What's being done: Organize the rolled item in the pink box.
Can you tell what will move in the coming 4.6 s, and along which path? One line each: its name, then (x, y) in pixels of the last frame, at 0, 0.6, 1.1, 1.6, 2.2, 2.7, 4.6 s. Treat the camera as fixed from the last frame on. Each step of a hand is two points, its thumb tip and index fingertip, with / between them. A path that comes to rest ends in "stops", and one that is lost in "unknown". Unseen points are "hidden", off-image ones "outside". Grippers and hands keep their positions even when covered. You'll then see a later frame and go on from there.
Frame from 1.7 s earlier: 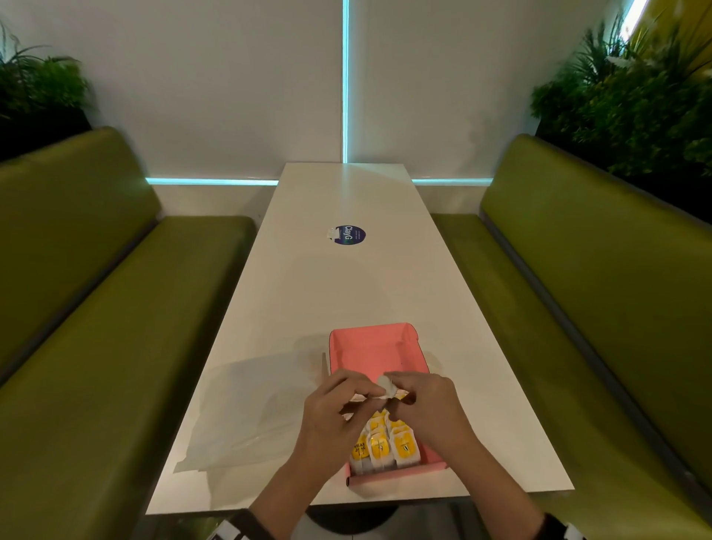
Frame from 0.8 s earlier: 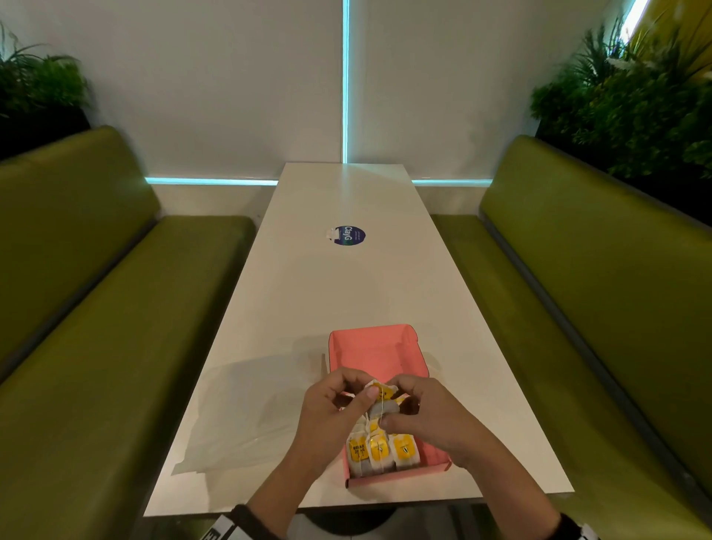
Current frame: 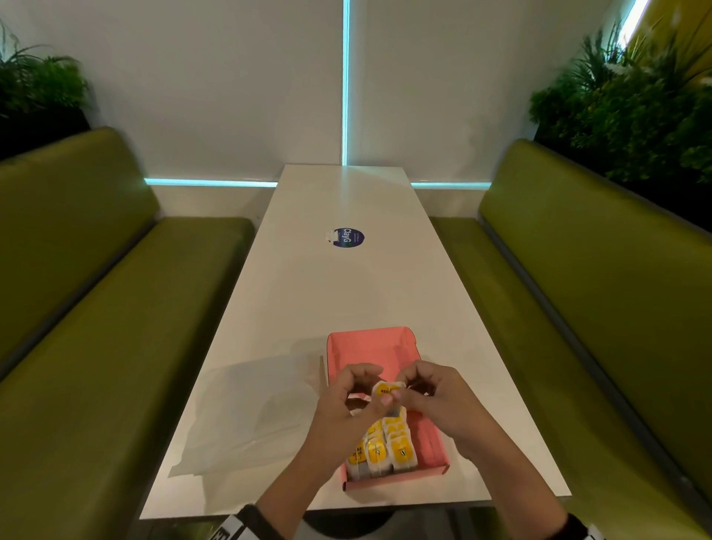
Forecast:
tea bag with yellow tag: (388, 395) (421, 399) (412, 410) stops
translucent plastic bag: (251, 413) (251, 413) (251, 413) (251, 413) (251, 413) (251, 413) (267, 412)
left hand: (388, 392)/(381, 372) (392, 448)/(394, 423) (386, 470)/(397, 459) (382, 467)/(398, 458) (381, 466)/(395, 459) (377, 469)/(387, 443) (224, 436)/(232, 418)
right hand: (390, 391)/(394, 392) (417, 401)/(421, 396) (419, 401)/(414, 402) (424, 435)/(421, 414) (417, 414)/(416, 412) (422, 404)/(420, 398) (275, 426)/(285, 419)

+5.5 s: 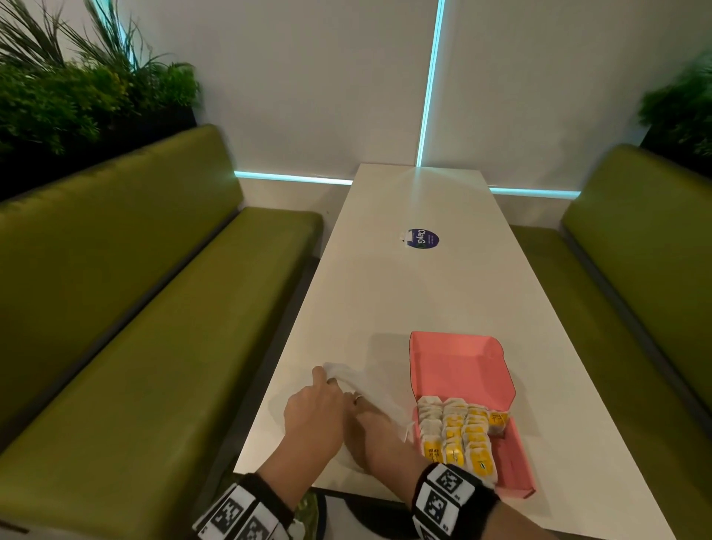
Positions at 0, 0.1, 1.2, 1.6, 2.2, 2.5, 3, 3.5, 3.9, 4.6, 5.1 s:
translucent plastic bag: (365, 395) (366, 395) (360, 385) (353, 355) (362, 345) (366, 350) stops
bunch of tea bags: hidden hidden (417, 361) (473, 370) (487, 389) (487, 391) (429, 378) (417, 386) (423, 389) (399, 398) (438, 399)
tea bag with yellow tag: hidden hidden hidden hidden hidden hidden hidden hidden hidden (460, 416) (460, 398)
left hand: (328, 409)/(330, 390) (332, 403)/(333, 384) (321, 399)/(319, 367) (374, 400)/(357, 367) (384, 380)/(382, 375) (367, 374)/(355, 354) (417, 345)/(447, 352) (412, 348)/(436, 355) (412, 348)/(442, 365) (415, 380)/(416, 369) (469, 403)/(470, 386)
right hand: (354, 431)/(340, 412) (354, 430)/(338, 410) (399, 369)/(407, 347) (456, 373)/(465, 356) (468, 399)/(474, 376) (468, 398)/(476, 375) (413, 385)/(433, 357) (423, 402)/(435, 353) (439, 388)/(444, 391) (472, 400)/(464, 392) (457, 383)/(464, 368)

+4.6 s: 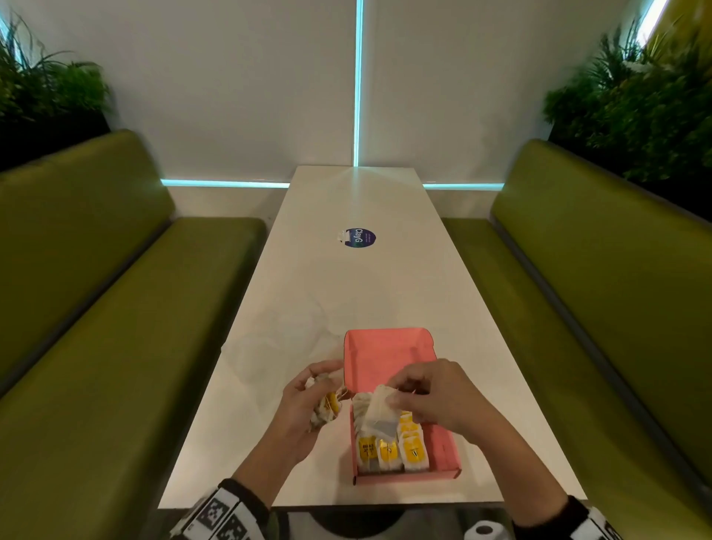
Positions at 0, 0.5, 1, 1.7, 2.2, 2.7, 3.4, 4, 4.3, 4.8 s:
bunch of tea bags: (325, 402) (359, 397) (356, 402) (350, 389) (351, 392) (352, 392) (371, 403) (381, 463) stops
tea bag with yellow tag: (382, 411) (381, 393) (382, 379) (383, 376) (387, 377) (379, 373) (406, 391) (448, 403) (437, 414) (429, 420)
left hand: (341, 381)/(341, 370) (390, 397)/(388, 380) (379, 377)/(385, 381) (378, 374)/(379, 366) (382, 380)/(384, 372) (372, 369)/(375, 373) (395, 383)/(397, 391) (409, 464)/(408, 452) (407, 461)/(402, 455) (401, 460)/(396, 457)
right hand: (392, 394)/(384, 387) (377, 379)/(383, 363) (381, 391)/(389, 376) (386, 388)/(388, 394) (388, 386)/(376, 375) (381, 397)/(382, 390) (401, 402)/(397, 382) (437, 413)/(452, 402) (429, 417)/(433, 412) (434, 406)/(432, 414)

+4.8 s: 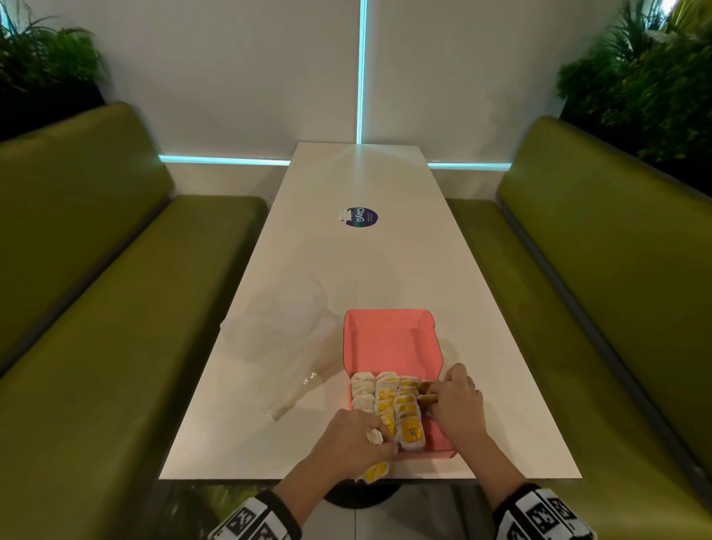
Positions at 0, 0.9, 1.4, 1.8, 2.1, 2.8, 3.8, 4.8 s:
bunch of tea bags: (375, 442) (374, 444) (370, 446) (370, 445) (366, 435) (352, 393) (345, 385) (343, 373)
tea bag with yellow tag: hidden hidden hidden hidden hidden (380, 392) (395, 388) (373, 366)
left hand: (399, 437)/(393, 434) (398, 441)/(393, 438) (397, 443)/(392, 440) (398, 445)/(391, 438) (392, 411)/(384, 421) (379, 370)/(373, 378) (371, 372)/(373, 353) (374, 355)/(371, 364)
right hand: (432, 386)/(430, 394) (430, 399)/(432, 396) (420, 405)/(422, 387) (413, 405)/(417, 386) (422, 395)/(422, 380) (386, 386)/(385, 389) (394, 376)/(393, 373) (396, 365)/(397, 372)

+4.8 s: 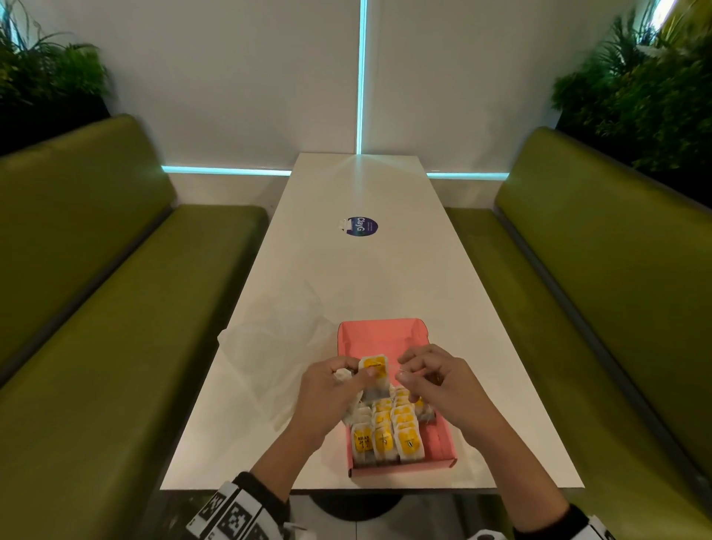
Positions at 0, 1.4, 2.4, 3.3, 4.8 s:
bunch of tea bags: (345, 382) (349, 386) (375, 458) (372, 462) (371, 462)
tea bag with yellow tag: (375, 374) (382, 374) (434, 419) (425, 419) (425, 417)
left hand: (376, 364)/(373, 373) (373, 363)/(376, 374) (393, 459)/(399, 448) (391, 462)/(393, 454) (392, 463)/(393, 457)
right hand: (398, 373)/(399, 381) (386, 402)/(383, 385) (428, 419)/(432, 415) (431, 410)/(427, 394) (426, 418)/(424, 424)

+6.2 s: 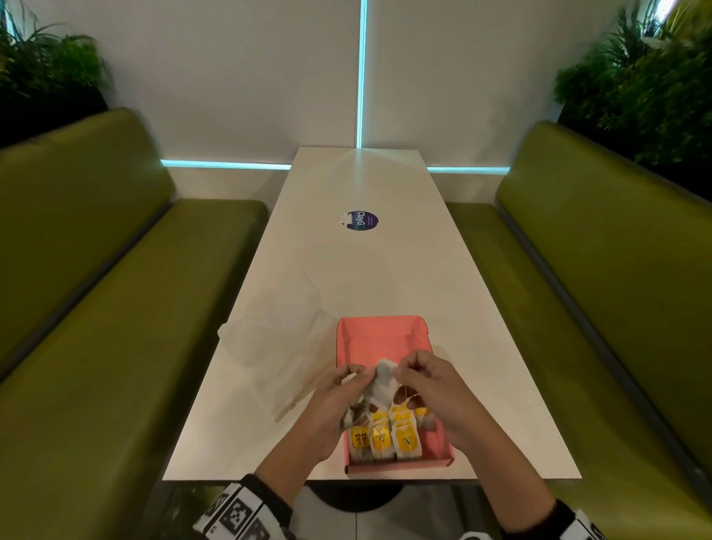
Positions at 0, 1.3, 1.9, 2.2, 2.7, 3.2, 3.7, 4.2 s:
bunch of tea bags: (354, 412) (347, 384) (365, 392) (360, 387) (351, 382) (356, 392) stops
tea bag with yellow tag: (384, 383) (410, 371) (399, 373) (394, 376) (394, 385) (383, 380) (393, 366) (394, 381)
left hand: (374, 370)/(375, 380) (372, 380)/(373, 368) (408, 399)/(398, 375) (394, 377)/(396, 377) (375, 368)/(384, 376) (376, 362)/(386, 374) (365, 363)/(370, 372) (375, 372)/(377, 386)
right hand: (393, 371)/(396, 376) (417, 378)/(421, 380) (405, 368)/(407, 369) (407, 363)/(401, 356) (399, 382)/(402, 378) (379, 392)/(375, 374) (400, 374)/(396, 378) (387, 375)/(385, 379)

